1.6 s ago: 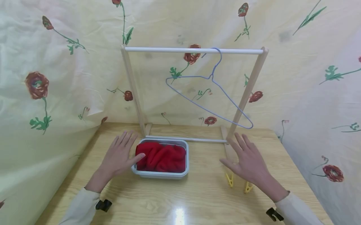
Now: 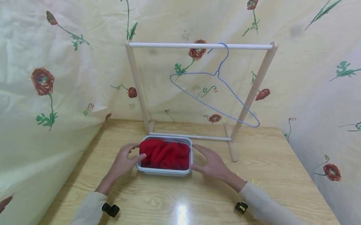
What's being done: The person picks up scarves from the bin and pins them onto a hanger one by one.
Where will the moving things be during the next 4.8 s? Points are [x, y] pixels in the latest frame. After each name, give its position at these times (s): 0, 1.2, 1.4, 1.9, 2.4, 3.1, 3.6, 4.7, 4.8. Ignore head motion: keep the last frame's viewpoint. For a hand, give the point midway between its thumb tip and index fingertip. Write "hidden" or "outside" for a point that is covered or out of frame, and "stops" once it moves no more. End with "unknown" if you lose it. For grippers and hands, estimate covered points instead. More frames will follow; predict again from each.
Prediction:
left hand: [149, 150] [157, 146] [158, 145] [161, 145] [163, 146] [164, 147] [162, 154] [162, 148] [161, 146]

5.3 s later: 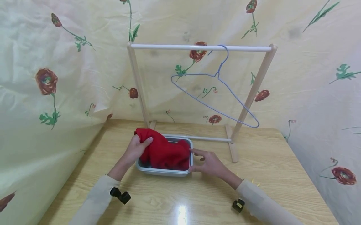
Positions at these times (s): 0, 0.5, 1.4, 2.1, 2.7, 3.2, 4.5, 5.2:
red scarf: [163, 150] [161, 147] [157, 141] [154, 131] [155, 125] [158, 123] [159, 124] [160, 127]
left hand: [157, 137] [156, 133] [152, 122] [147, 109] [146, 100] [148, 98] [152, 99] [154, 103]
right hand: [195, 159] [195, 159] [195, 159] [195, 159] [196, 158] [203, 150] [240, 93] [239, 94]

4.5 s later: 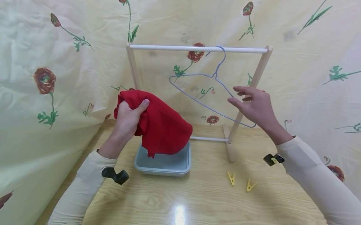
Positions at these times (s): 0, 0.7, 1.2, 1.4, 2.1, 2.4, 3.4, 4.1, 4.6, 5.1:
red scarf: [157, 124] [159, 126] [160, 132] [162, 134] [166, 137] [165, 137] [167, 135] [173, 134] [176, 131] [178, 128]
blue wire hanger: [213, 91] [213, 91] [214, 91] [215, 90] [215, 87] [215, 84] [218, 83] [211, 102] [208, 108] [202, 116]
left hand: [151, 99] [152, 103] [153, 108] [155, 110] [159, 113] [159, 113] [161, 111] [166, 111] [167, 108] [167, 103]
right hand: [237, 94] [236, 94] [237, 94] [238, 94] [240, 91] [241, 88] [247, 88] [240, 106] [235, 111] [229, 117]

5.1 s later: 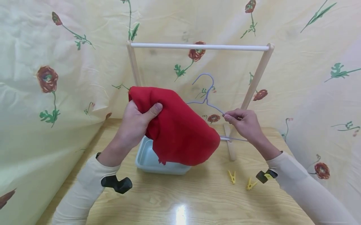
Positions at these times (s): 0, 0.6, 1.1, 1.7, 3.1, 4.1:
red scarf: [178, 127] [178, 122] [180, 124] [183, 127] [189, 139] [184, 136]
blue wire hanger: [203, 115] [192, 118] [189, 117] [187, 115] [188, 110] [191, 105]
left hand: [167, 102] [168, 96] [173, 99] [181, 105] [178, 116] [170, 117]
right hand: [230, 116] [219, 119] [216, 119] [213, 119] [215, 115] [220, 110]

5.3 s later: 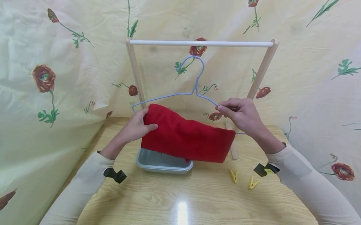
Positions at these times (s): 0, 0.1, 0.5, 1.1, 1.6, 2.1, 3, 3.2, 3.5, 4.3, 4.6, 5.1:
blue wire hanger: [193, 104] [193, 104] [194, 104] [193, 104] [193, 100] [189, 98] [184, 97] [184, 97] [181, 99] stops
left hand: [163, 120] [162, 119] [160, 119] [158, 118] [157, 116] [180, 122] [212, 127] [210, 123] [206, 115] [206, 119] [207, 121] [211, 132]
right hand: [223, 108] [224, 109] [225, 109] [224, 108] [225, 104] [223, 100] [219, 100] [217, 101] [214, 104] stops

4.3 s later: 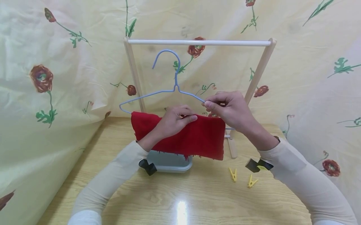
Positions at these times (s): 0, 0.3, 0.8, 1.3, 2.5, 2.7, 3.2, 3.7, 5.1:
blue wire hanger: [177, 100] [176, 99] [178, 100] [177, 100] [180, 98] [181, 97] [179, 99] [183, 97] [185, 98]
left hand: [204, 118] [205, 121] [209, 132] [216, 131] [219, 130] [219, 129] [220, 125] [212, 131] [184, 127]
right hand: [210, 104] [210, 105] [211, 105] [211, 106] [214, 103] [214, 103] [214, 105] [216, 101] [219, 101]

